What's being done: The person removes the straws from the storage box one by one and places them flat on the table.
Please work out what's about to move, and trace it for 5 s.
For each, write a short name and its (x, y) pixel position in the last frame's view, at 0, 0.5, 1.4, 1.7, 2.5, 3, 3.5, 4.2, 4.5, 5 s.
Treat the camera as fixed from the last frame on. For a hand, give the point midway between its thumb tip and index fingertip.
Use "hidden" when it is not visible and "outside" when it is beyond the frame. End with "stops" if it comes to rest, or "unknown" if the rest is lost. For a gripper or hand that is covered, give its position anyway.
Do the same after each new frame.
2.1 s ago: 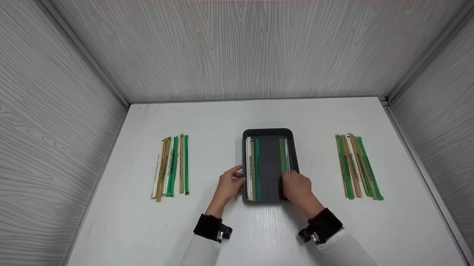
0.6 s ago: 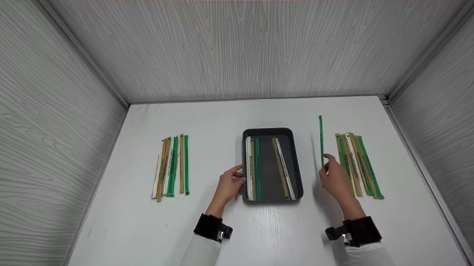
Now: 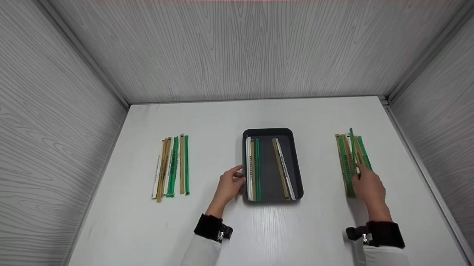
white wrapped straw: (285, 168) (285, 168) (285, 168) (285, 168) (280, 166) (277, 167) (297, 160) (352, 159) (356, 162) (355, 163)
right hand: (352, 166) (353, 168) (304, 160) (285, 167) (281, 176) (279, 175) (297, 161) (351, 166) (359, 167) (355, 165)

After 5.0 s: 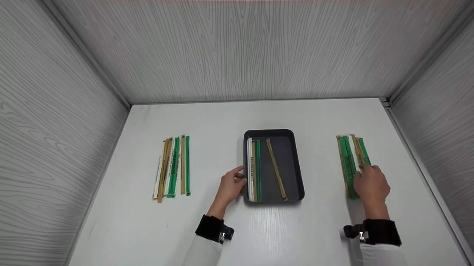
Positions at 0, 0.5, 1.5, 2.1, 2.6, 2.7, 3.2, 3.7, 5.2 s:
brown wrapped straw: (276, 169) (276, 169) (276, 168) (276, 169) (299, 154) (308, 152) (348, 152) (362, 161) (366, 167)
right hand: (356, 166) (303, 167) (276, 173) (277, 177) (299, 162) (308, 160) (347, 162) (361, 170) (259, 183)

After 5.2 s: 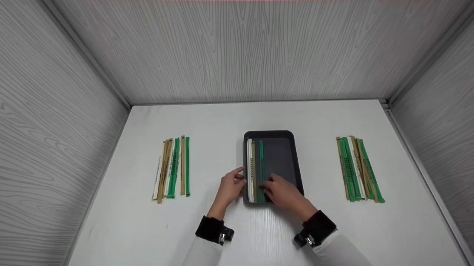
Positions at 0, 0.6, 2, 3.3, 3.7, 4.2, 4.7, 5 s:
green wrapped straw: (261, 171) (270, 168) (329, 144) (360, 166) stops
left hand: (242, 170) (242, 170) (242, 170) (242, 170) (242, 170) (243, 165) (252, 174) (255, 175)
right hand: (259, 184) (274, 181) (330, 163) (363, 175) (327, 165) (296, 166) stops

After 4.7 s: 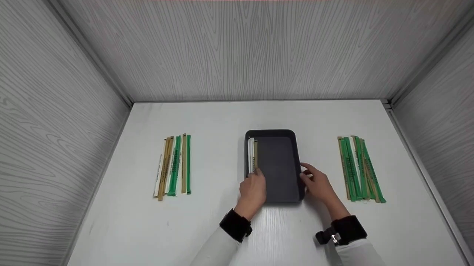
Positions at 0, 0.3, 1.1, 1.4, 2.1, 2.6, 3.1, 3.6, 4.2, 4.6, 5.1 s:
white wrapped straw: (250, 164) (252, 164) (270, 158) (247, 149) (186, 157) (183, 160) stops
white wrapped straw: hidden hidden (261, 167) (261, 167) (261, 167) (261, 167) (261, 167) (261, 167) (264, 166) (270, 168) (261, 157)
left hand: (254, 173) (257, 174) (260, 170) (240, 161) (183, 166) (186, 165) (235, 161) (256, 173) (258, 179) (259, 179) (250, 167)

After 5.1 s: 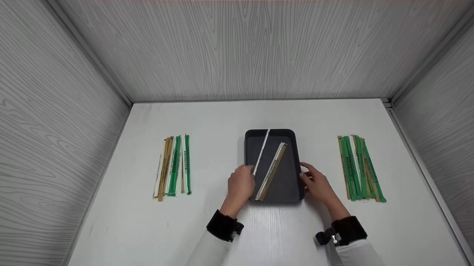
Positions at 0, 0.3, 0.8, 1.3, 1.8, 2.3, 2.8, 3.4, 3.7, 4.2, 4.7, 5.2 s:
white wrapped straw: (260, 157) (229, 151) (190, 154) (186, 162) (192, 163) stops
white wrapped straw: (270, 171) (270, 171) (270, 171) (270, 171) (270, 171) (270, 171) (271, 169) (269, 168) (270, 162) (237, 148) (192, 152) (179, 162)
left hand: (250, 167) (221, 160) (187, 161) (178, 165) (224, 162) (259, 173) (259, 181) (259, 183) (259, 178) (230, 160) (188, 162) (174, 168)

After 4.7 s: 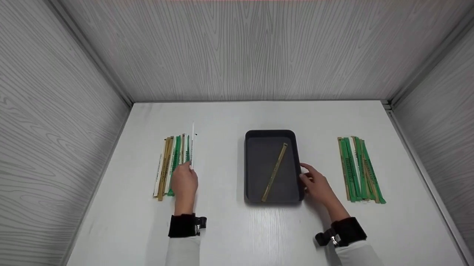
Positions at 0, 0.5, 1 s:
white wrapped straw: (193, 151) (179, 161) (181, 157)
left hand: (188, 162) (174, 167) (190, 162)

